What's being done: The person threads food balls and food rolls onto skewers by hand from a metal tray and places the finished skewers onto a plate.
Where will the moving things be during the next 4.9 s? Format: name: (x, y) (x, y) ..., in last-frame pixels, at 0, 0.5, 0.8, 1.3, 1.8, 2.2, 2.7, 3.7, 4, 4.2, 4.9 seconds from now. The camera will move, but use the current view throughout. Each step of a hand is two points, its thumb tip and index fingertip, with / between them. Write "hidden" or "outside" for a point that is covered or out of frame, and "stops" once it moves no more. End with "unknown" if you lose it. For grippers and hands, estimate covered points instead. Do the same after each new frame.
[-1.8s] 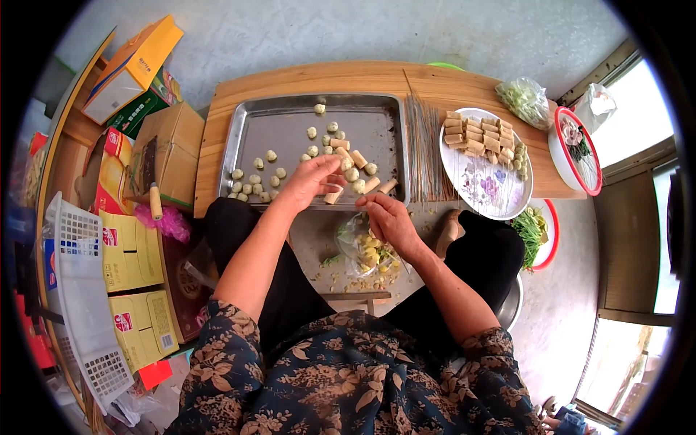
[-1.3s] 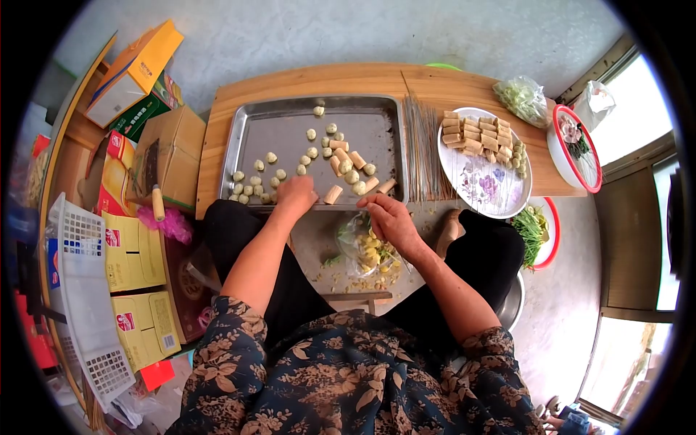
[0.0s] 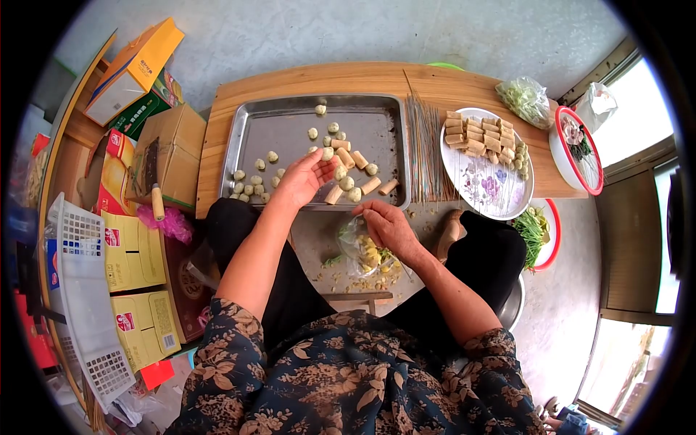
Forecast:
skewer with pale green food balls: (348, 185) (351, 181) (352, 177) (440, 140) (528, 160) (522, 155) stops
thin metal skewer: hidden hidden hidden hidden hidden hidden hidden hidden (432, 162) (419, 184) (382, 207)
pale green food ball: (327, 153) (337, 156) (338, 150) (433, 113) (529, 145) (520, 143) hidden hidden hidden hidden hidden
left hand: (319, 149)/(328, 153) (328, 152)/(337, 153) (328, 147)/(343, 143) (336, 150)/(348, 146) (347, 156)/(356, 154) (351, 161)/(358, 159) (354, 163)/(362, 160) (352, 166)/(360, 161) (354, 168)/(362, 163) (356, 171)/(363, 167) (369, 200)/(373, 204)
right hand: (367, 212)/(358, 217) (367, 209)/(358, 213) (370, 206)/(360, 209) (446, 174)/(436, 171) (526, 174)/(519, 170) (521, 166)/(516, 167) (511, 159)/(509, 160) (437, 190)/(439, 193) (436, 189)/(434, 196) (424, 199)/(419, 205) (396, 213)/(393, 209)

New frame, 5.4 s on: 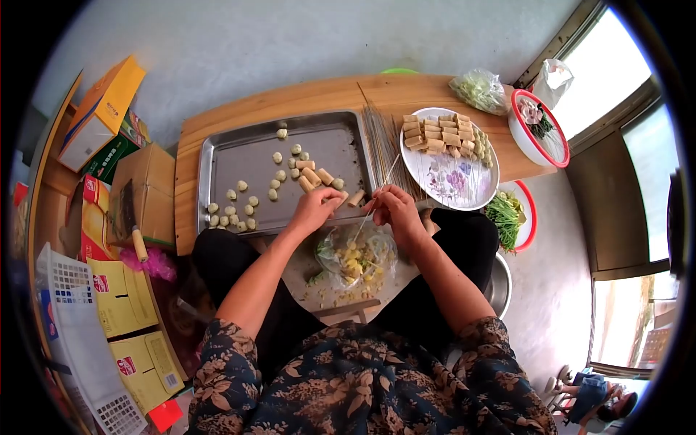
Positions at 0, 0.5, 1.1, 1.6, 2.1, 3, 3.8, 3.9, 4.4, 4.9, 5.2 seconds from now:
thin metal skewer: (378, 196) (374, 195) (344, 220) (345, 219) (344, 219) (348, 214) (360, 217) (360, 216) (344, 222) stops
pale green food ball: (338, 184) (328, 181) (311, 178) (315, 178) (316, 179) (325, 184) (347, 198) (348, 198) (335, 211) stops
pale green food ball: (273, 195) (273, 195) (273, 195) (273, 195) (273, 195) (273, 195) (290, 186) (293, 185) (306, 179) (311, 181) (313, 181)
left hand: (341, 204)/(344, 201) (336, 197)/(342, 187) (303, 177)/(314, 179) (306, 177)/(318, 177) (308, 177)/(321, 177) (319, 183)/(330, 181) (279, 200)/(277, 194) (281, 203)/(279, 196) (300, 178)/(308, 179) (304, 180)/(312, 179) (306, 180)/(314, 179)
right hand: (381, 193)/(374, 195) (376, 198)/(370, 198) (354, 220)/(347, 227) (354, 219)/(347, 226) (353, 218)/(346, 225) (352, 217)/(346, 224) (357, 207)/(350, 213) (357, 208)/(350, 214) (345, 219)/(341, 226) stops

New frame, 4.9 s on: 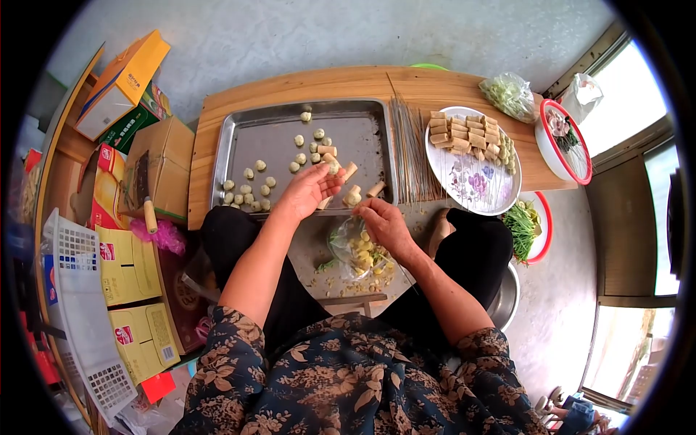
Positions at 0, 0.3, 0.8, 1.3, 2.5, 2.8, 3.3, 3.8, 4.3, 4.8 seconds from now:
pale green food ball: (332, 167) (334, 167) (341, 173) (348, 180) (355, 180) (352, 186) (347, 190) (348, 188) (350, 185) (353, 183)
pale green food ball: (295, 166) (295, 166) (295, 166) (295, 166) hidden hidden (324, 164) (333, 167) (344, 176) (347, 172)
left hand: (325, 165)/(333, 166) (327, 166)/(335, 165) (335, 173)/(341, 171) (343, 178)/(352, 177) (303, 174)/(302, 164) (319, 172)/(320, 170) (317, 160)/(326, 164) (325, 163)/(333, 164) (333, 167)/(341, 168) (305, 172)/(306, 156)

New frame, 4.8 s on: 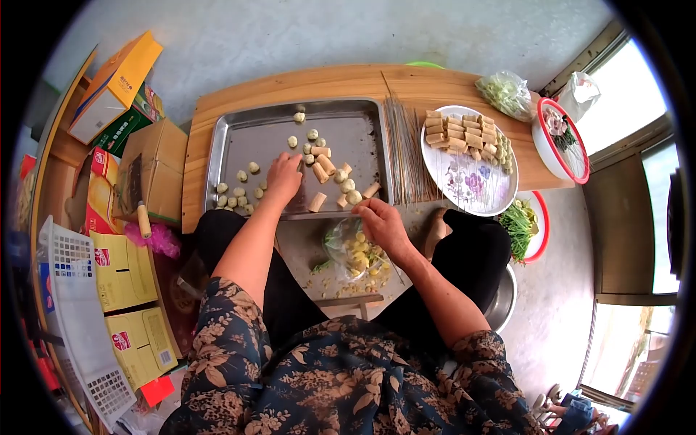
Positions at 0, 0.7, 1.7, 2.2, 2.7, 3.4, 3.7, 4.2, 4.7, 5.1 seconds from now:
thin metal skewer: (360, 208) (358, 212) (356, 212) (353, 202) (347, 192) (351, 187) (431, 150) (522, 176) (512, 171) (514, 171)
pale green food ball: (353, 197) (352, 204) (350, 204) (351, 199) (345, 191) (351, 186) (438, 151) (525, 173) (515, 168) (516, 168)
pale green food ball: (347, 186) (345, 193) (344, 193) (346, 187) (338, 178) (345, 173) (435, 138) (527, 166) (516, 160) (516, 160)
pale green food ball: (340, 175) (338, 182) (336, 182) (337, 177) (330, 167) (339, 162) (438, 127) (530, 159) (519, 153) (520, 154)
pale green food ball: (303, 161) (318, 162) (324, 164) (333, 165) (323, 157) (333, 153) (434, 116) (529, 153) (518, 148) (519, 148)
left hand: (298, 174)/(299, 158) (307, 157)/(319, 161) (314, 160)/(325, 162) (325, 162)/(336, 160) (332, 166)/(332, 147) (331, 165)/(328, 150) (306, 155)/(310, 146) (284, 160)/(289, 155) (297, 162)/(299, 159) (300, 162)/(303, 159)
right hand: (361, 207)/(356, 215) (362, 215)/(356, 223) (360, 214)/(354, 222) (360, 211)/(355, 218) (356, 213)/(351, 216) (366, 208)/(358, 210) (439, 178)/(429, 180) (522, 184)/(516, 184) (515, 178)/(512, 179) (517, 180)/(518, 181)

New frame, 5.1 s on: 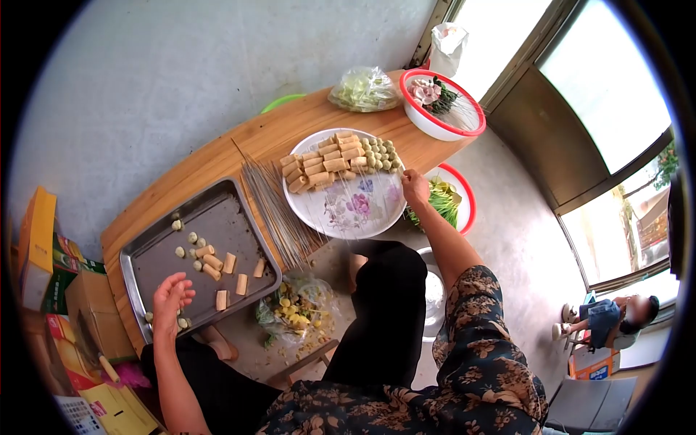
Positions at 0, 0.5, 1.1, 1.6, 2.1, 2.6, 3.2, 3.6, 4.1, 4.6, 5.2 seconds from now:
thin metal skewer: hidden hidden hidden (270, 228) (208, 307) (215, 303) (221, 297) (219, 297) (214, 294) (216, 297) (231, 277)
left hand: (180, 282)/(184, 276) (185, 286)/(187, 277) (197, 295)/(196, 283) (201, 290)/(202, 280) (178, 286)/(190, 275) (166, 282)/(175, 275) (184, 275)/(192, 270) (186, 274)/(194, 270) (189, 275)/(196, 270) (187, 277)/(197, 271) (179, 245)/(180, 237)
right hand: (402, 176)/(405, 175) (318, 185)/(322, 186) (295, 235)/(296, 234) (279, 245)/(284, 250) (240, 318)/(242, 313) (364, 166)/(370, 157) (398, 153)/(408, 148) (392, 153)/(397, 148) (396, 159)/(399, 148) (268, 226)/(264, 222) (238, 284)/(235, 291)

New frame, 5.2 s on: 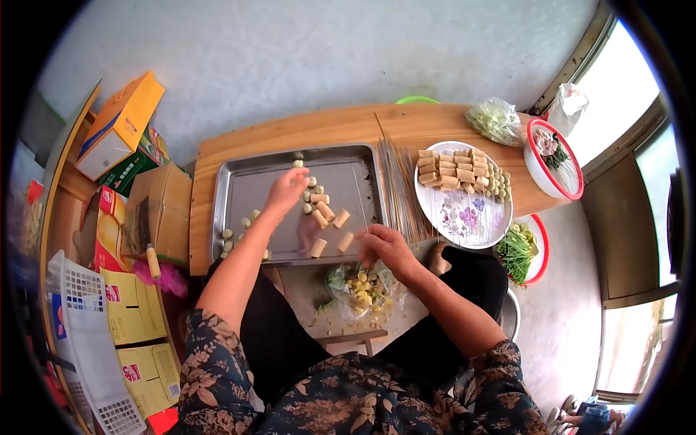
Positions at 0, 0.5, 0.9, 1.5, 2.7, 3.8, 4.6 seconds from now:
thin metal skewer: (360, 228) (378, 205) (381, 215) (370, 245) (337, 268) (356, 260) (368, 260)
pale green food ball: hidden hidden hidden (317, 218) (311, 220) (353, 237) (360, 236)
left hand: (309, 181)/(309, 174) (313, 172)/(306, 165) (328, 207)/(324, 205) (310, 224)/(312, 217) (301, 215)/(307, 217) (328, 220)/(332, 220) (327, 202)/(328, 198)
right hand: (365, 237)/(357, 242) (381, 222)/(371, 225) (381, 225)/(372, 227) (375, 264)/(363, 265) (349, 287)/(338, 287) (362, 266)/(349, 267) (369, 264)/(357, 268)

